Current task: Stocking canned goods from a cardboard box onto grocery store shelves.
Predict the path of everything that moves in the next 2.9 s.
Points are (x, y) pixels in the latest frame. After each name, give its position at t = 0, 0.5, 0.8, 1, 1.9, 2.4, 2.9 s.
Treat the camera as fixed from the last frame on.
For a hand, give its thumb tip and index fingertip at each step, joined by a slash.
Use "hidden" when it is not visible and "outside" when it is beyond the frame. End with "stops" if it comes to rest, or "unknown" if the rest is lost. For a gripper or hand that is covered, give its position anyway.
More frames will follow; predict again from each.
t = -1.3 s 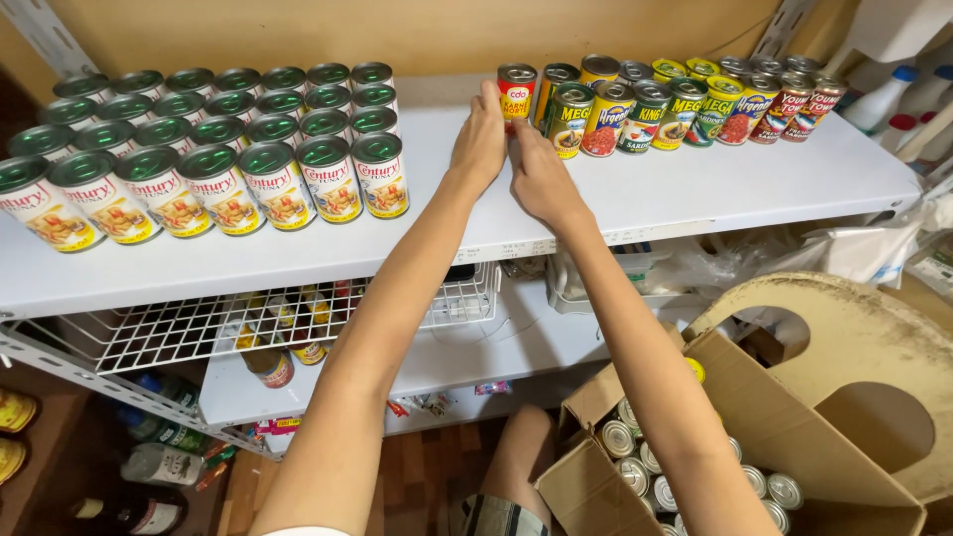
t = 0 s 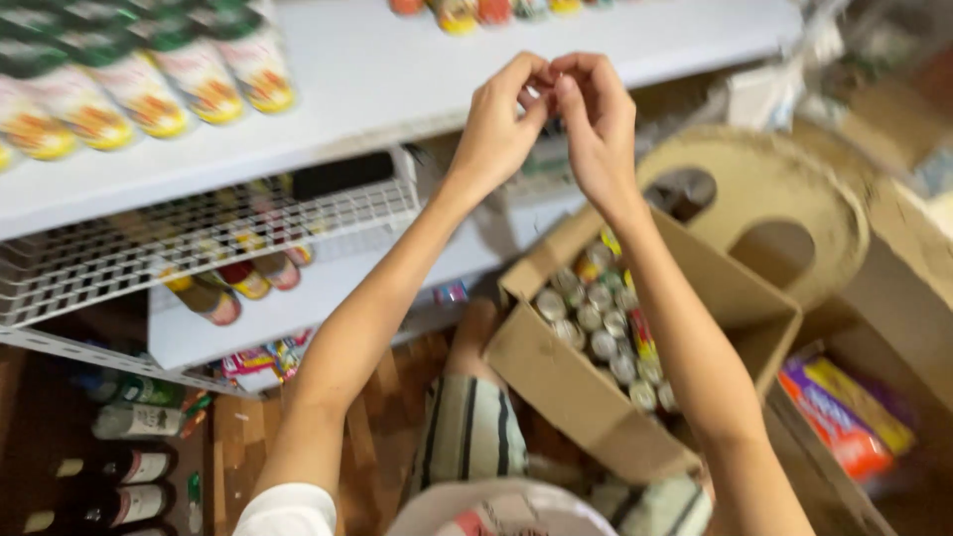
red Mega sardines can with yellow lid: (642, 332) (642, 332) (642, 332) (647, 344) (678, 293) (603, 195) (395, 9)
left hand: (549, 93)/(550, 78) (652, 262)/(658, 246) (639, 314)/(646, 301) (629, 330)/(661, 316) (670, 310)/(665, 292) (600, 230)/(585, 148) (404, 36)/outside
right hand: (560, 81)/(555, 68) (658, 262)/(657, 256) (655, 317)/(654, 304) (632, 358)/(661, 339) (679, 313)/(707, 267) (602, 235)/(641, 168) (416, 46)/outside

